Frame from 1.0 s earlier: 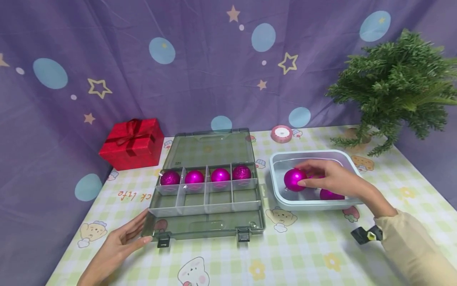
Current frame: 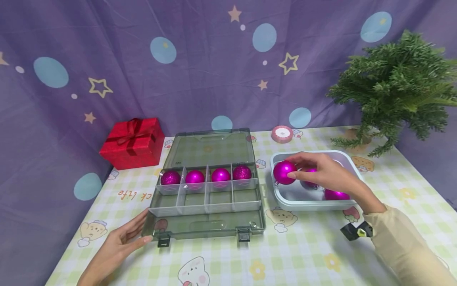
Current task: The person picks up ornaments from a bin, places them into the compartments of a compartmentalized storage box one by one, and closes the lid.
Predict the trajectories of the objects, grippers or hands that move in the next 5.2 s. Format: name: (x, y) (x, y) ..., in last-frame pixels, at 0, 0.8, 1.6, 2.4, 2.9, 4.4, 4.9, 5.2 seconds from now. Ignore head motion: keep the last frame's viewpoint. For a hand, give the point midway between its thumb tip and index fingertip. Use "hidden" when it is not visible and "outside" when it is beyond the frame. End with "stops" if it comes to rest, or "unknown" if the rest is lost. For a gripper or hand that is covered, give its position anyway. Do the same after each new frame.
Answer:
magenta ball ornament: (284, 172) (264, 173) (247, 194) stops
magenta ball ornament: (310, 177) (310, 177) (310, 177) (310, 177) (310, 177) (304, 181) (297, 177) (291, 176)
right hand: (281, 170) (261, 171) (250, 175) (270, 170) (293, 168) (297, 181) (292, 177) (287, 175)

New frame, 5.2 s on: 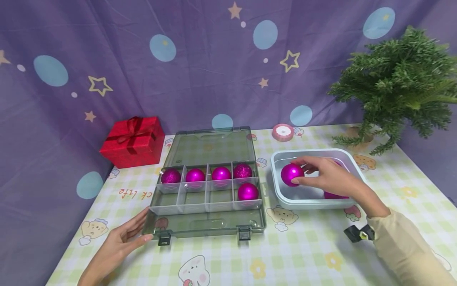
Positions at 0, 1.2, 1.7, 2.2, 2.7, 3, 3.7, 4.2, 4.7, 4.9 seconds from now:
magenta ball ornament: (291, 175) (259, 172) (239, 175) (226, 178) (221, 180) (220, 182) (222, 194) stops
right hand: (288, 174) (254, 171) (234, 173) (220, 177) (214, 180) (212, 181) (220, 179) (248, 172) (283, 165) (294, 164)

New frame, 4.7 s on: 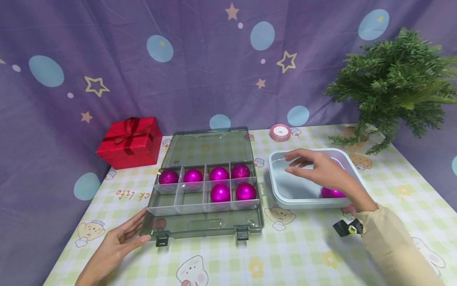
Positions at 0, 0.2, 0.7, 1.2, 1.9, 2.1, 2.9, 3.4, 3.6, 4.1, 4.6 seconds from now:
shiny magenta ball ornament: (328, 170) (328, 170) (328, 170) (328, 170) (328, 169) (327, 169) (315, 170) (309, 172) (308, 173) (299, 171) (287, 169)
right hand: (280, 164) (291, 164) (310, 164) (321, 166) (319, 169) (318, 169) (308, 170) (301, 171) (300, 172) (294, 171) (283, 169)

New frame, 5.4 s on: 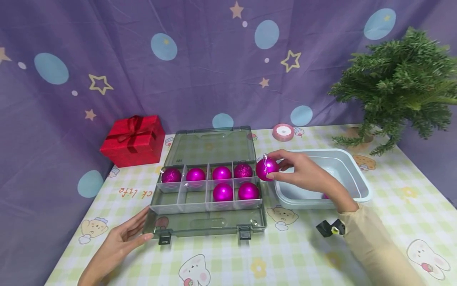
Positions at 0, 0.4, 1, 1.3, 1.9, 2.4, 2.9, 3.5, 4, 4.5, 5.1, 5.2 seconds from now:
shiny magenta ball ornament: (266, 169) (250, 170) (228, 173) (219, 176) (203, 180) (196, 182) (193, 195) stops
right hand: (263, 168) (244, 169) (223, 173) (212, 175) (195, 179) (189, 182) (197, 180) (231, 172) (263, 170) (296, 172) (319, 175) (322, 177)

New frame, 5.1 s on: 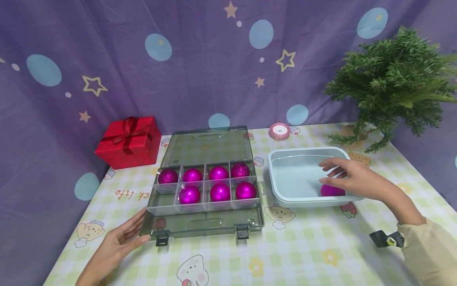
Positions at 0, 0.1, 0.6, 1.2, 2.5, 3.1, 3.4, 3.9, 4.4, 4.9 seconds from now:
magenta ball ornament: (332, 190) (332, 190) (332, 190) (325, 190) (298, 170) (278, 168) (265, 170) (244, 171) (224, 174) (206, 177)
right hand: (315, 174) (318, 176) (320, 178) (316, 187) (295, 168) (274, 167) (261, 168) (239, 170) (219, 173) (200, 175)

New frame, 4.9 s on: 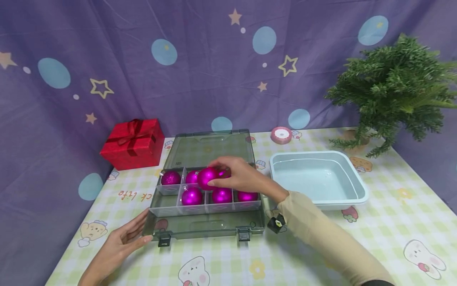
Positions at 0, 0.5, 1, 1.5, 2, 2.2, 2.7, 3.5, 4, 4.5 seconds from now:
magenta ball ornament: (208, 178) (192, 182) (182, 186) (169, 187) (168, 188) (166, 196) stops
left hand: (146, 220) (145, 220) (146, 220) (146, 220) (146, 220) (145, 220) (145, 219) (140, 179) (146, 145) (147, 141)
right hand: (203, 177) (186, 180) (175, 184) (163, 185) (161, 187) (161, 184) (187, 163) (235, 138) (244, 131) (246, 128)

